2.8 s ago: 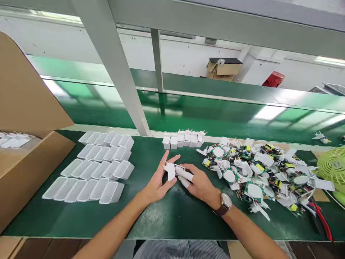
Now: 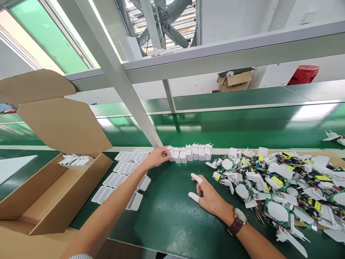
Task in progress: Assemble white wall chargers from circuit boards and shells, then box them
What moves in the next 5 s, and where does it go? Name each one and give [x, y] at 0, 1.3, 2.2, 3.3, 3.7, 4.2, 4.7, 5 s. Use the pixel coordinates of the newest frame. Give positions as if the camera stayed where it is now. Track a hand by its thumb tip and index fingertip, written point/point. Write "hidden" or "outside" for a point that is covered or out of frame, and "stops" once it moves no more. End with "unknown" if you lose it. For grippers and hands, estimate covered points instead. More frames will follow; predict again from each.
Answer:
white charger shell: [144, 182] [183, 178] [189, 184] [187, 187] stops
charger circuit board with plug: hidden [214, 196] [194, 185] [191, 187] [190, 186] [190, 185] [189, 184] [188, 188]
left hand: [174, 157]/[170, 157] [186, 186]/[185, 178] [189, 193]/[189, 175] [189, 192]/[191, 175] [189, 189]/[192, 175] [190, 190]/[192, 175] [190, 191]/[192, 175] [190, 194]/[194, 176]
right hand: [193, 193]/[191, 174] [214, 191]/[210, 189] [204, 193]/[197, 180] [203, 199]/[192, 181] [201, 198]/[191, 179] [201, 194]/[191, 176] [199, 193]/[190, 176] [194, 196]/[189, 176]

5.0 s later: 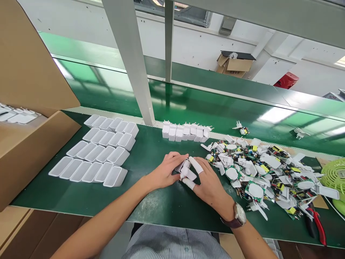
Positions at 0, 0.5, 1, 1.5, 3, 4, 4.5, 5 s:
charger circuit board with plug: [185, 169] [182, 160] [178, 161] hidden hidden hidden hidden hidden
charger circuit board with plug: [241, 129] [241, 129] [241, 129] [241, 129] [241, 129] [209, 114] [263, 115] [292, 109]
charger circuit board with plug: [300, 133] [300, 133] [300, 133] [300, 133] [300, 133] [300, 133] [300, 133] [338, 118]
left hand: [183, 174]/[190, 157] [183, 174]/[177, 142] [180, 168]/[180, 147] [188, 180]/[182, 150] [185, 175]/[182, 171] [195, 122]/[194, 116] [251, 121]/[248, 116] [277, 115]/[268, 111]
right hand: [189, 177]/[189, 158] [188, 172]/[181, 163] [186, 173]/[182, 163] [191, 163]/[185, 161] [181, 176]/[184, 153] [173, 171]/[172, 159] unknown

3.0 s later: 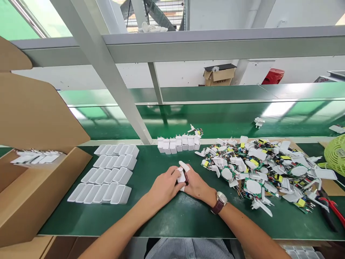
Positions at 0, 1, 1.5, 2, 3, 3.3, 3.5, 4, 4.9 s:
white charger shell: [182, 176] hidden hidden hidden [155, 148] stops
charger circuit board with plug: [197, 132] [190, 126] [241, 115] [254, 106] [191, 180] [190, 196] [190, 195] [190, 192] [182, 177]
charger circuit board with plug: [259, 122] [259, 122] [259, 122] [257, 113] hidden hidden hidden hidden hidden
white charger shell: [121, 194] [121, 194] [121, 194] [121, 194] [121, 194] [121, 194] [121, 197] [171, 179] [177, 178]
left hand: [181, 183]/[179, 180] [187, 134]/[185, 129] [237, 122]/[235, 118] [251, 113]/[244, 111] [192, 186]/[196, 173] [168, 189]/[165, 177] [127, 195]/[119, 195] [169, 188]/[168, 189] [179, 184]/[180, 169]
right hand: [180, 186]/[179, 163] [172, 182]/[170, 171] unknown

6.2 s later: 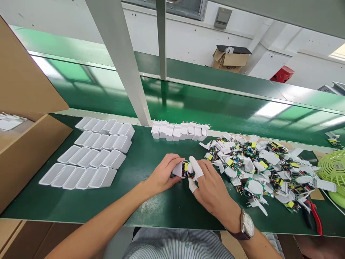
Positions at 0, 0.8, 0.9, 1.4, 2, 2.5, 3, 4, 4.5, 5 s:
charger circuit board with plug: [188, 169] [180, 162] [180, 160] [180, 165] [177, 161] hidden hidden hidden hidden hidden
white charger shell: [178, 170] [185, 166] [185, 165] [186, 168] [183, 166] [185, 169] [182, 167] [161, 153] [145, 129] [147, 130]
left hand: [182, 175]/[185, 161] [179, 168]/[181, 149] [178, 167]/[178, 146] [181, 171]/[180, 151] [175, 161]/[178, 158] [186, 184]/[180, 155] [185, 182]/[180, 157] [164, 161]/[161, 159] [147, 134]/[144, 133] [128, 158]/[117, 164]
right hand: [197, 178]/[186, 164] [191, 177]/[186, 166] [188, 175]/[183, 164] [188, 174]/[182, 168] [187, 174]/[181, 165] [191, 165]/[185, 163] [186, 169]/[187, 162] [183, 178]/[188, 153] [183, 179]/[183, 159] [192, 171]/[189, 155]

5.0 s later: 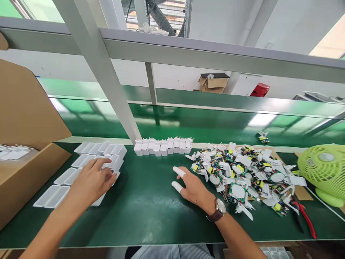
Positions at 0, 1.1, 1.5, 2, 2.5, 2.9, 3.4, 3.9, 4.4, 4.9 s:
white charger shell: [111, 177] [160, 174] [162, 174] [166, 178] [164, 180] stops
charger circuit board with plug: hidden [175, 186] [179, 185] [174, 178] [169, 178] stops
left hand: [119, 173]/[110, 181] [161, 181]/[161, 169] [164, 186]/[165, 161] [166, 186]/[167, 163] stops
right hand: [178, 182]/[174, 167] [189, 193]/[179, 186] [183, 195]/[180, 179] [181, 186]/[176, 170] [177, 185]/[170, 168] [177, 185]/[169, 169] [178, 184]/[169, 171] [178, 183]/[169, 167] [180, 185]/[169, 167] [177, 183]/[168, 166]

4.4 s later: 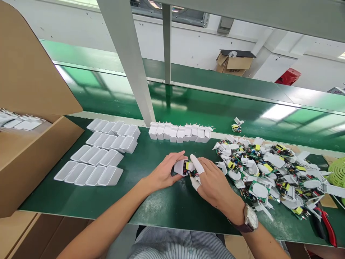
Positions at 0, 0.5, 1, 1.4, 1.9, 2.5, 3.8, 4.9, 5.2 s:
white charger shell: [180, 168] [180, 167] [185, 168] [185, 165] [185, 165] [185, 164] [188, 165] [187, 173] [184, 170]
charger circuit board with plug: [189, 168] [189, 167] [187, 167] [180, 164] [180, 164] [180, 162] [182, 162] [185, 162] [185, 162]
left hand: [182, 174]/[185, 152] [182, 175]/[185, 152] [183, 178]/[186, 154] [182, 171]/[182, 149] [182, 170]/[177, 143] [207, 112]/[203, 107] [191, 147]/[187, 142] [191, 179]/[187, 163] [187, 180]/[183, 163]
right hand: [200, 176]/[190, 157] [198, 175]/[189, 155] [195, 173]/[191, 157] [190, 171]/[184, 163] [191, 173]/[184, 167] [187, 170]/[183, 163] [192, 171]/[187, 167] [191, 168]/[183, 167] [184, 175]/[188, 166]

